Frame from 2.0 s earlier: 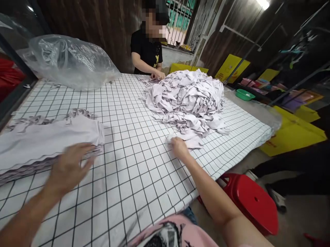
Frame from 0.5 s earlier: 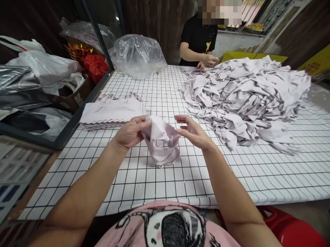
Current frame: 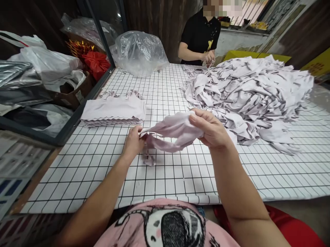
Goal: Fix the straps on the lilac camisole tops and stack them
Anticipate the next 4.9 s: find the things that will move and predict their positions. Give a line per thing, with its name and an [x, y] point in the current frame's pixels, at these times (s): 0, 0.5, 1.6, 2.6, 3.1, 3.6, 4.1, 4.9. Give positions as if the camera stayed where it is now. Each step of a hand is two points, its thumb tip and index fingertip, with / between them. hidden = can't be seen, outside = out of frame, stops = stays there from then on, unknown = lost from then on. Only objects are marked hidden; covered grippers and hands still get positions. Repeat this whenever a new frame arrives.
lilac camisole top: [171, 132] [176, 143] [176, 144] [160, 159] [161, 158] [160, 163] [162, 150] [186, 141]
right hand: [193, 116]/[192, 125] [209, 110]/[204, 114] [187, 131]/[185, 131] [181, 144]/[181, 141] [180, 155]/[188, 161] [179, 143]/[179, 141] [184, 126]/[184, 129] [206, 109]/[207, 112]

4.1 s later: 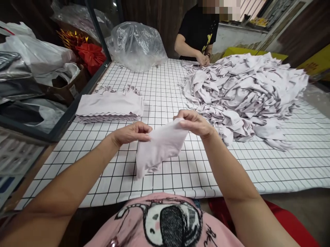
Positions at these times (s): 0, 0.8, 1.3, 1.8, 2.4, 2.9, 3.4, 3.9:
lilac camisole top: [161, 145] [185, 136] [170, 145] [170, 146] [185, 140] [204, 120] [193, 106] [178, 137]
left hand: [151, 139]/[149, 142] [165, 127]/[162, 133] [157, 156]/[158, 153] [155, 149]/[155, 145] [211, 125]/[205, 124] [213, 97]/[202, 99] [172, 120]/[176, 122] [149, 142]/[151, 142]
right hand: [183, 122]/[183, 125] [205, 105]/[205, 108] [186, 151]/[186, 151] [190, 140]/[196, 137] [212, 123]/[212, 124] [224, 94]/[222, 93] [229, 62]/[221, 70] [222, 139]/[219, 141]

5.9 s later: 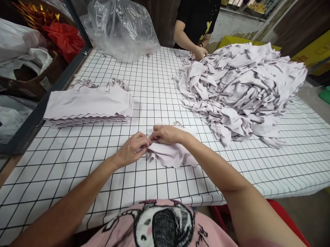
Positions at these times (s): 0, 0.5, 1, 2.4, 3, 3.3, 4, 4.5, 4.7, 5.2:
lilac camisole top: [172, 152] [170, 146] [172, 149] [170, 155] [173, 130] [167, 146] [159, 151] stops
left hand: [146, 148]/[150, 149] [144, 143]/[141, 138] [153, 154]/[145, 158] [135, 125]/[135, 124] [144, 129]/[143, 128] [142, 155]/[137, 154] [187, 146]/[190, 138] [189, 148]/[189, 137] stops
right hand: [158, 141]/[155, 143] [188, 114]/[190, 113] [202, 161]/[202, 164] [216, 131]/[214, 131] [206, 130]/[206, 131] [203, 157]/[198, 157] [181, 127]/[185, 128] [178, 114]/[182, 116] [180, 110]/[184, 114] [183, 103]/[184, 105]

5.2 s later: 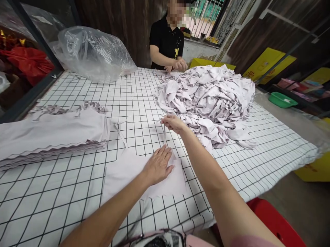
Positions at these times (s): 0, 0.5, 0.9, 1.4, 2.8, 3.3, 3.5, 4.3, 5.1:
left hand: [174, 165]/[173, 153] [173, 167]/[173, 152] [170, 165]/[173, 150] [170, 163]/[173, 147] [172, 156]/[177, 151] [171, 155]/[178, 153] [170, 155]/[177, 153] [162, 165]/[159, 161] [162, 165]/[160, 169]
right hand: [162, 119]/[163, 121] [174, 190]/[166, 183] [179, 172]/[179, 173] [173, 178]/[176, 180] [170, 165]/[168, 168] [168, 161]/[168, 166] [166, 164]/[167, 168] [172, 152]/[172, 153] [161, 163]/[163, 165]

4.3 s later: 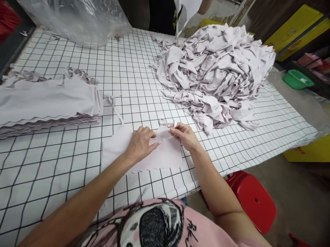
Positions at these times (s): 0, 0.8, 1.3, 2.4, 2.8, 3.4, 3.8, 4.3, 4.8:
left hand: [159, 142]/[156, 138] [159, 142]/[157, 145] [160, 141]/[158, 145] [160, 141]/[162, 142] [161, 141]/[162, 142] [162, 140]/[160, 142] [161, 140]/[159, 135] [155, 139]/[157, 131] [122, 123]/[121, 125]
right hand: [170, 129]/[171, 130] [159, 140]/[161, 141] [162, 140]/[162, 141] [164, 137]/[166, 141] [162, 138]/[167, 141] [158, 127]/[160, 131] [160, 105]/[161, 113] [166, 134]/[166, 126] [118, 119]/[124, 123]

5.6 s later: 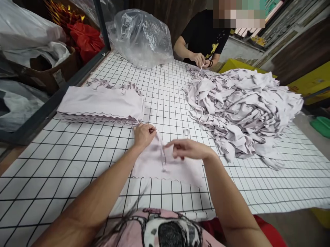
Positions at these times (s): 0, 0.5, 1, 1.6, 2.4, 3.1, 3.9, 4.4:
left hand: [155, 131]/[156, 132] [155, 130]/[156, 131] [155, 130]/[155, 131] [155, 129]/[155, 128] [162, 142]/[160, 147] [160, 152]/[158, 149] [160, 150]/[156, 152] [160, 149]/[156, 153]
right hand: [173, 155]/[166, 150] [161, 151]/[169, 152] [178, 167]/[174, 168] [174, 148]/[176, 149] [170, 133]/[170, 134] [162, 143]/[163, 145] [160, 146]/[161, 148] [161, 146]/[162, 149]

